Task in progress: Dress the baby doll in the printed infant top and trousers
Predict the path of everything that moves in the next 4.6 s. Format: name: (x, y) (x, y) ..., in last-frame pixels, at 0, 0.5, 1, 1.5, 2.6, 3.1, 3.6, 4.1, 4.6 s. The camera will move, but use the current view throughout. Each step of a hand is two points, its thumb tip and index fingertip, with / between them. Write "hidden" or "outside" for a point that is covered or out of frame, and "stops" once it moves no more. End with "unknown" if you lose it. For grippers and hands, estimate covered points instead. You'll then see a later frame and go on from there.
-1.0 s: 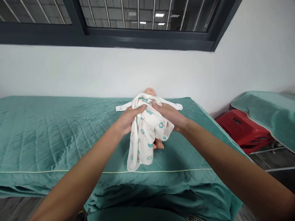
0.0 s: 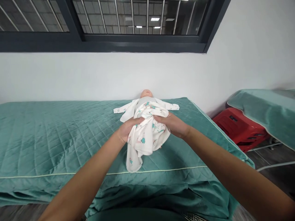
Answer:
white printed infant trousers: (147, 131) (152, 131) (152, 151) (151, 153) (150, 128) (144, 129) (145, 126) stops
left hand: (146, 119)/(153, 118) (154, 119)/(159, 116) (157, 139)/(158, 137) (159, 139)/(162, 138) (151, 113)/(151, 114) (142, 117)/(144, 115) (144, 117)/(146, 113) (144, 114)/(145, 115) (143, 112)/(146, 115)
right hand: (154, 117)/(149, 113) (163, 112)/(157, 109) (159, 143)/(158, 142) (162, 138)/(160, 137) (162, 119)/(161, 119) (155, 120)/(155, 115) (147, 114)/(146, 114) (148, 113)/(148, 113) (150, 111)/(146, 109)

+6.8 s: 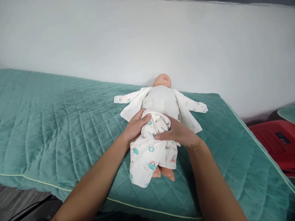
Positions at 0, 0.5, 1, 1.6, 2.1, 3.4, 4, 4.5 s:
white printed infant trousers: (152, 145) (156, 144) (153, 141) (160, 142) (154, 144) (157, 172) (155, 168) (152, 160)
left hand: (155, 113)/(153, 113) (164, 134)/(162, 122) (154, 116)/(151, 117) (165, 132)/(163, 124) (158, 123)/(157, 122) (147, 181)/(145, 175) (145, 173)/(143, 174) (138, 149)/(138, 146)
right hand: (154, 137)/(150, 118) (163, 120)/(161, 116) (152, 141)/(148, 134) (159, 124)/(156, 119) (156, 140)/(152, 133) (156, 151)/(159, 152) (154, 150)/(159, 151) (153, 154)/(151, 147)

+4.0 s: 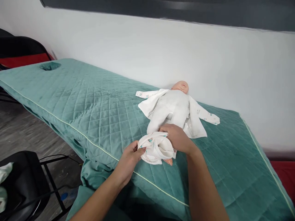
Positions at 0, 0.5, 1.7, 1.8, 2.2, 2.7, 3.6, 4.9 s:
white printed infant trousers: (156, 148) (156, 141) (160, 130) (160, 130) (162, 130) (163, 135) (161, 137) (163, 131)
left hand: (148, 145)/(146, 148) (147, 129)/(147, 129) (158, 106)/(154, 112) (159, 106)/(155, 112) (156, 103)/(152, 112) (160, 120)/(159, 121) (159, 127)/(162, 126) (159, 112)/(154, 115)
right hand: (158, 136)/(162, 138) (158, 134)/(157, 132) (163, 123)/(161, 122) (163, 122)/(161, 120) (172, 118)/(169, 121) (167, 128)/(166, 128) (166, 124)/(166, 126) (179, 120)/(178, 119)

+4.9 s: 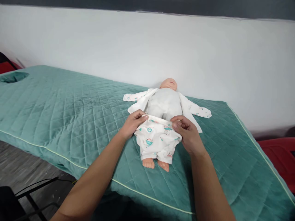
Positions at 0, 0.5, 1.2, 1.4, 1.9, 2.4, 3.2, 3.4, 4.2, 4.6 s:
white printed infant trousers: (157, 137) (158, 131) (157, 134) (156, 132) (157, 129) (158, 130) (159, 132) (159, 132) (161, 129) (163, 130)
left hand: (149, 116)/(145, 119) (145, 109)/(141, 114) (157, 116)/(155, 113) (155, 107)/(152, 107) (151, 102)/(146, 104) (150, 103)/(146, 106) (145, 116)/(147, 112) (146, 113)/(145, 110) (151, 112)/(154, 108) (152, 110)/(156, 105)
right hand: (172, 123)/(171, 121) (183, 117)/(185, 115) (171, 118)/(173, 118) (171, 118)/(172, 118) (181, 116)/(183, 114) (176, 109)/(178, 107) (177, 119)/(179, 114) (176, 121)/(179, 118) (175, 120)/(175, 114) (178, 117)/(176, 113)

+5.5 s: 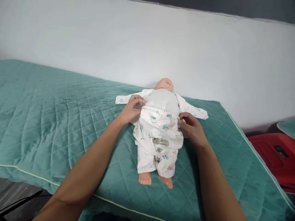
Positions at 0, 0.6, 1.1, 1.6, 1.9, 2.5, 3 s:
left hand: (145, 110)/(145, 105) (151, 114)/(149, 111) (152, 98)/(149, 99) (147, 103)/(146, 102) (141, 108)/(144, 107) (143, 108)/(142, 108) (145, 114)/(152, 112)
right hand: (178, 121)/(180, 119) (173, 123)/(176, 123) (174, 108)/(177, 112) (180, 107)/(181, 112) (177, 118)/(178, 115) (177, 118)/(175, 116) (175, 117)/(171, 115)

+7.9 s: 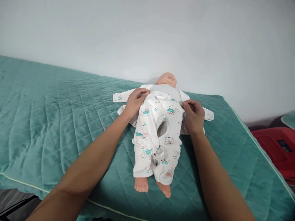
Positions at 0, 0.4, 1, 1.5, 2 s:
left hand: (148, 93)/(151, 93) (153, 95)/(158, 92) (158, 92)/(153, 94) (156, 85)/(154, 86) (156, 85)/(154, 86)
right hand: (183, 103)/(183, 104) (177, 105)/(178, 104) (174, 101)/(177, 107) (175, 91)/(179, 98) (175, 92)/(177, 97)

